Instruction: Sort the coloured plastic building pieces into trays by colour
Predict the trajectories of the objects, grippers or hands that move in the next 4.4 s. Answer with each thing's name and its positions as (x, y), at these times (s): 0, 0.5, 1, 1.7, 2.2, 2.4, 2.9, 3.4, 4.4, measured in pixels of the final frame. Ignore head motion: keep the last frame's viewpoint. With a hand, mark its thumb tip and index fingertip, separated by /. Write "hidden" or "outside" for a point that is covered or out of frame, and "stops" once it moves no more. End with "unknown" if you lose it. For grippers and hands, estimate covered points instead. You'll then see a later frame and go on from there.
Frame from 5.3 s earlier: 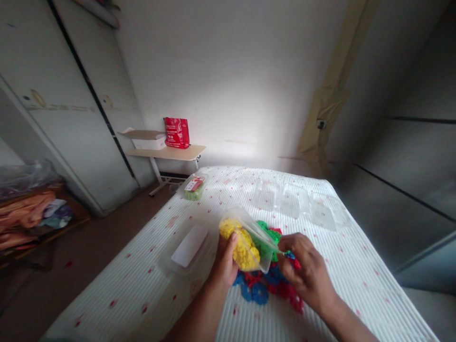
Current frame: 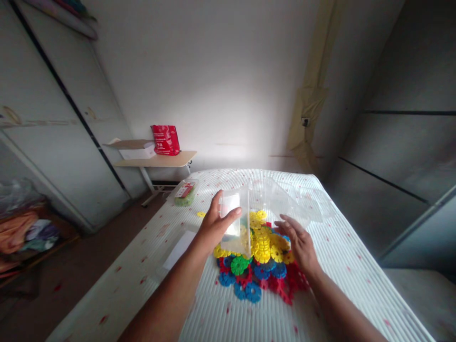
clear rectangular plastic tray (yellow pieces' box): (235, 223) (218, 224) (224, 232) (228, 232) (238, 227) (250, 233) (255, 231) (227, 190) (223, 194)
plain clear plastic lid: (284, 203) (257, 215) (275, 205) (274, 205) (271, 206) (268, 208) (261, 213) (315, 195) (271, 208)
left hand: (238, 209)/(223, 191) (213, 211)/(208, 205) (218, 215)/(214, 212) (221, 216)/(216, 214) (220, 216)/(230, 215) (234, 222)/(238, 214) (248, 242)/(231, 218) (222, 193)/(220, 192) (206, 194)/(209, 191)
right hand: (287, 225)/(280, 217) (267, 242)/(258, 235) (284, 230)/(276, 222) (283, 232)/(273, 227) (278, 231)/(270, 220) (274, 234)/(266, 224) (275, 238)/(270, 220) (305, 218)/(299, 212) (283, 228)/(278, 234)

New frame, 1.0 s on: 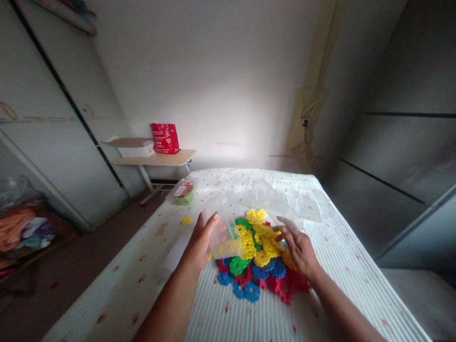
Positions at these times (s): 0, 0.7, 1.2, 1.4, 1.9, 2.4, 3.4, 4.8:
clear rectangular plastic tray (yellow pieces' box): (223, 231) (228, 232) (238, 227) (250, 233) (254, 231) (227, 189) (223, 193) (223, 193)
plain clear plastic lid: (274, 204) (273, 205) (270, 206) (267, 208) (260, 213) (314, 194) (269, 207) (181, 249)
left hand: (218, 214)/(213, 211) (220, 216)/(216, 213) (220, 215)/(229, 214) (233, 221)/(237, 213) (247, 242)/(231, 217) (221, 192)/(219, 191) (205, 193)/(208, 190) (165, 258)/(166, 246)
right hand: (283, 230)/(275, 222) (282, 232)/(272, 226) (277, 231)/(269, 219) (273, 233)/(266, 224) (274, 238)/(269, 220) (304, 218)/(298, 212) (282, 227)/(277, 234) (203, 234)/(203, 229)

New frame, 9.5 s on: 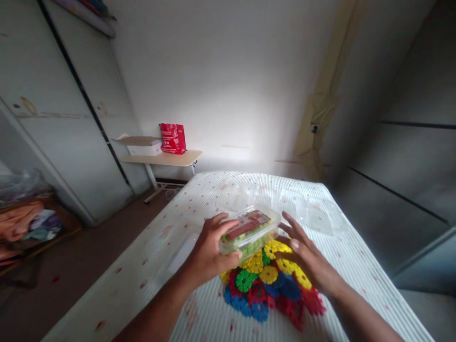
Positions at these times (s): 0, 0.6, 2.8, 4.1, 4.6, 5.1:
small clear plastic tray (lime pieces' box): (249, 236) (274, 234) (251, 237) (244, 229) (246, 226) (242, 221)
clear lid with red and white label: (248, 226) (275, 224) (281, 229) (286, 231) stops
bunch of lime green building pieces: (249, 242) (274, 239) (251, 237) (260, 244) (261, 245) (258, 248)
left hand: (236, 253)/(239, 222) (243, 223)/(259, 216) (251, 233)/(240, 216) (244, 229)/(232, 211) (243, 230)/(231, 210) (237, 235)/(227, 210)
right hand: (289, 238)/(284, 215) (293, 219)/(288, 208) (292, 243)/(288, 242) (295, 245)/(289, 240) stops

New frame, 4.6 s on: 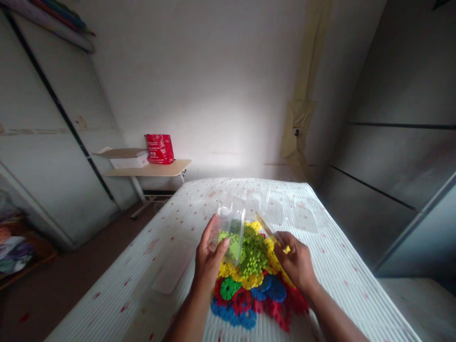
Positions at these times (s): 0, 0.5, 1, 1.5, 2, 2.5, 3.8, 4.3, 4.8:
small clear plastic tray (lime pieces' box): (229, 233) (224, 228) (224, 226) (232, 225) (226, 223) (194, 196) hidden (203, 205) (203, 205)
clear lid with red and white label: (270, 232) (270, 231) (268, 227) (255, 228) (258, 237) (278, 221) (277, 224) (259, 227) (177, 267)
left hand: (225, 237)/(215, 217) (218, 243)/(210, 218) (203, 231)/(212, 218) (218, 233)/(210, 222) (218, 235)/(206, 221) (186, 198)/(186, 197) unknown
right hand: (279, 245)/(274, 242) (279, 244)/(275, 239) (279, 243)/(276, 237) (271, 255)/(267, 254) (271, 256)/(265, 252) (293, 236)/(293, 232) (289, 236)/(289, 232) (282, 222)/(286, 210) (179, 238)/(179, 230)

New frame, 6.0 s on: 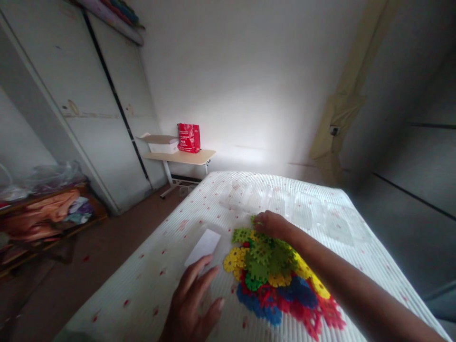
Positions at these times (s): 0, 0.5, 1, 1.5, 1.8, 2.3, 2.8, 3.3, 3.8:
bunch of yellow flower-shaped pieces: (281, 276) (281, 276) (281, 276) (295, 251) (294, 248) (287, 259) (292, 261) (285, 242) (282, 250)
bunch of lime green building pieces: (268, 254) (273, 258) (278, 254) (280, 252) (281, 249) (287, 241) (288, 242) (287, 260) (278, 269)
pile of red, blue and green pieces: (285, 297) (285, 297) (293, 299) (294, 298) (295, 292) (298, 280) (297, 293) (301, 313) (301, 313)
left hand: (216, 297)/(216, 267) (271, 316)/(257, 253) (264, 319)/(261, 253) (267, 297)/(275, 253) (270, 288)/(277, 249) (287, 270)/(282, 235) (289, 273)/(284, 241) (281, 274)/(281, 259) (269, 257)/(254, 234)
right hand: (257, 226)/(256, 225) (262, 242)/(256, 238) (330, 319)/(313, 255) (311, 301)/(305, 252) (305, 293)/(302, 250) (315, 265)/(311, 239) (316, 246)/(314, 230) (299, 243)/(291, 225) unknown

